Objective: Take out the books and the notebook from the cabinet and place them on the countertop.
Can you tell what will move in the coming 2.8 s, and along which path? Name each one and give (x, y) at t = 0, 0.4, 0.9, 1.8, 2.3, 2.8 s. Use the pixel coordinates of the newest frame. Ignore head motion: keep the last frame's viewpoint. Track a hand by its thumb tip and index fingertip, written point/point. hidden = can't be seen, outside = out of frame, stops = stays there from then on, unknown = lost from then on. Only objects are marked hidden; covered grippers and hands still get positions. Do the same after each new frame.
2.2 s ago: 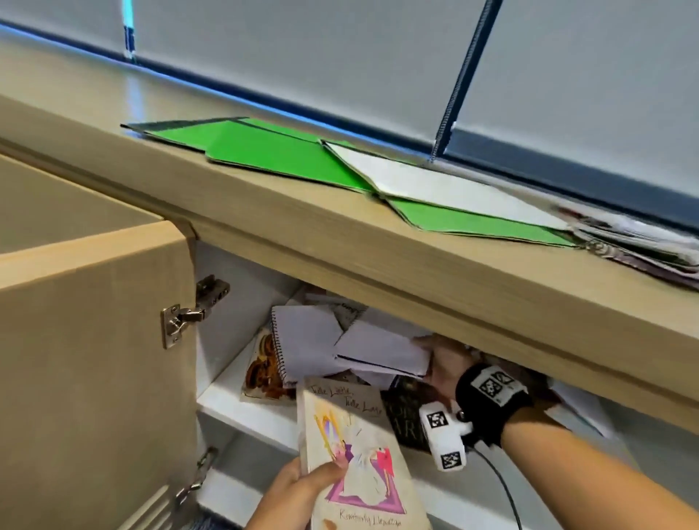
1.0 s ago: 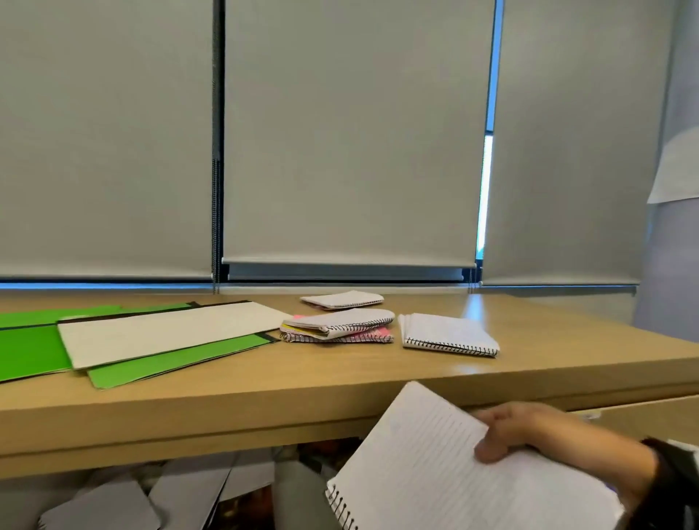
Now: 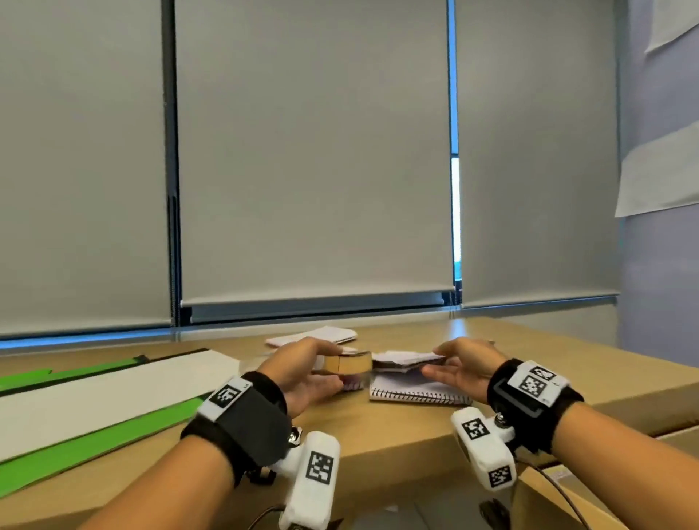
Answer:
cream paperback with pink illustration: (345, 363) (287, 372) stops
white lined spiral notebook: (406, 358) (425, 366) stops
left hand: (343, 358)/(341, 348) (308, 479)/(313, 486) outside outside outside outside
right hand: (433, 357)/(431, 352) (318, 495)/(301, 485) outside outside outside outside

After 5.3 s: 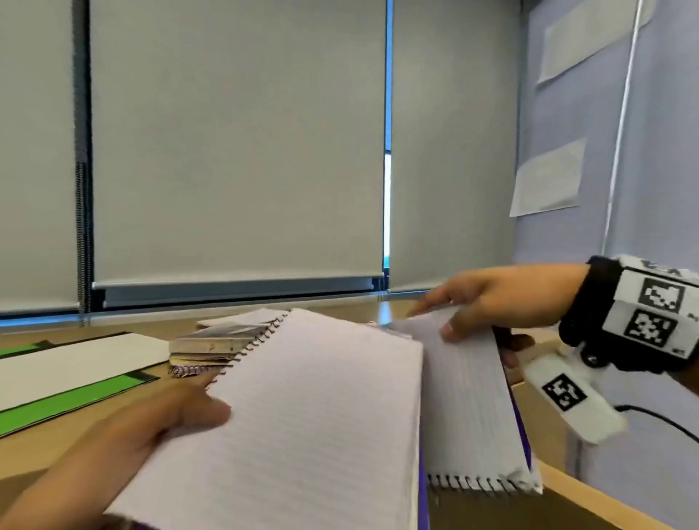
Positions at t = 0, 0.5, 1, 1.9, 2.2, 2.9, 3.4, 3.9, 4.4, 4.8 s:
white spiral notebook with purple back cover: hidden (363, 312) (374, 332) (360, 335) stops
white spiral notebook with purple back cover: hidden (446, 307) (436, 326) (423, 332) stops

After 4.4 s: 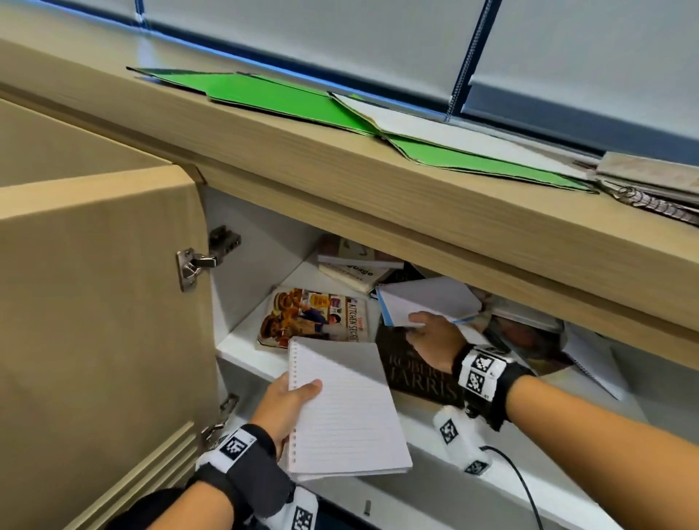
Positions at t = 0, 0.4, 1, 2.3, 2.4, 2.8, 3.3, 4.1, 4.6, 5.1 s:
white lined notebook with punched edge: (344, 407) (293, 424) (293, 419) outside outside outside outside outside outside outside
Kitchen Secrets cookbook: (313, 319) (312, 323) (304, 320) outside outside hidden outside outside stops
left hand: (319, 385)/(321, 376) (272, 399)/(276, 391) (267, 403)/(272, 396) outside outside unknown
right hand: (409, 334)/(407, 315) (347, 325)/(354, 328) (328, 316)/(341, 322) outside outside unknown

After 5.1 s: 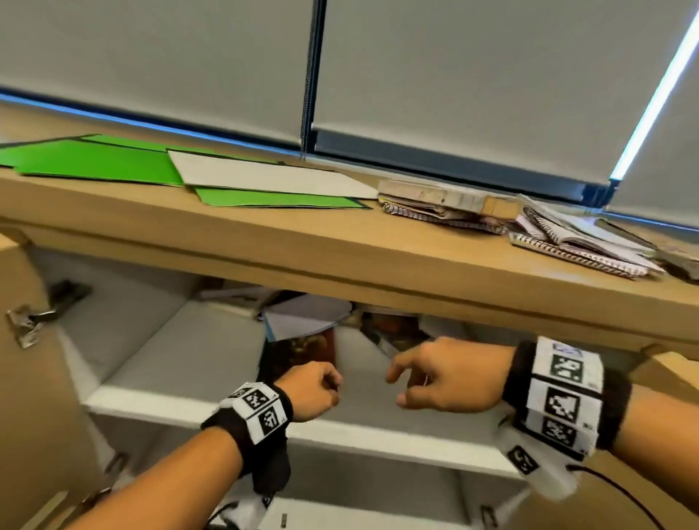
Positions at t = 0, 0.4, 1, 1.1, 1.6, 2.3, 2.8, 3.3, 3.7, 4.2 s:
white spiral notebook with blue cover: (306, 316) (306, 316) (302, 312) (303, 311) (266, 355) (247, 377) (253, 376) (258, 376) (269, 434) (414, 364)
dark Robert Harris book: (298, 354) (298, 354) (298, 354) (298, 354) (298, 354) (305, 361) (306, 356) (300, 347) (321, 375) (529, 300)
left hand: (342, 395)/(344, 387) (289, 406)/(291, 380) (287, 434)/(292, 399) (289, 434)/(295, 394) (245, 363)/(235, 343) (233, 358)/(231, 366) (238, 363)/(237, 367) (236, 375)/(239, 375) (259, 418)/(254, 407) (393, 369)/(382, 343)
right hand: (392, 398)/(381, 379) (325, 369)/(329, 369) (309, 315)/(304, 335) (311, 316)/(307, 331) (283, 349)/(284, 348) (317, 341)/(318, 343) (313, 352)/(319, 357) (300, 349)/(300, 355) (324, 373)/(331, 366) (546, 307)/(529, 254)

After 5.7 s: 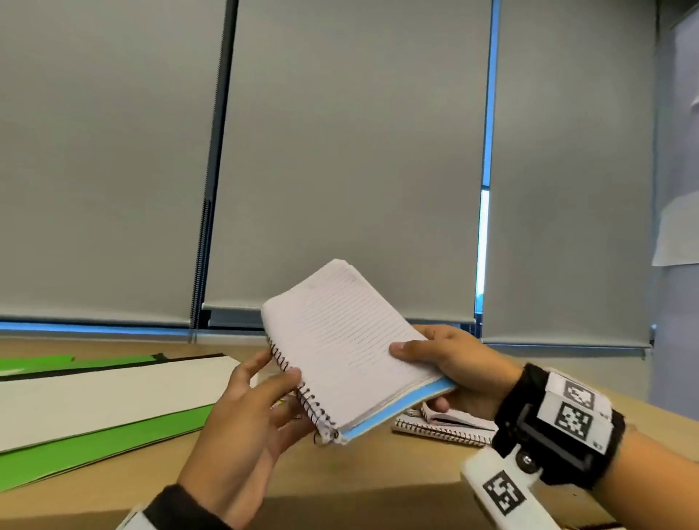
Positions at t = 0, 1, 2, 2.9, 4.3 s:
left hand: (299, 374)/(293, 344) outside outside outside outside
right hand: (394, 352)/(381, 355) outside outside outside outside

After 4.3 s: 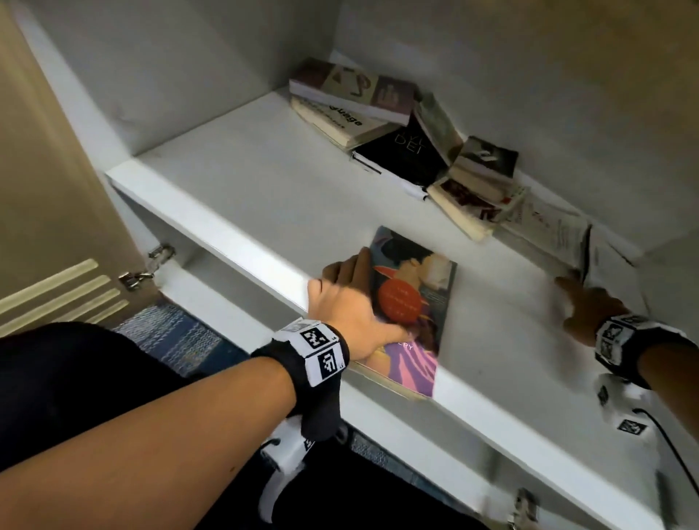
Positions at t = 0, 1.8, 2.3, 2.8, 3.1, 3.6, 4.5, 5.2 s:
colorful Ellis Avery paperback: (404, 311) (338, 348) (554, 285) hidden hidden outside outside hidden
worn spiral notebook with red-edged cover: (612, 273) (468, 369) hidden hidden hidden hidden hidden hidden
left hand: (420, 332)/(372, 247) (390, 364)/(390, 366) unknown
right hand: (563, 319)/(558, 274) (360, 459)/(374, 390) unknown

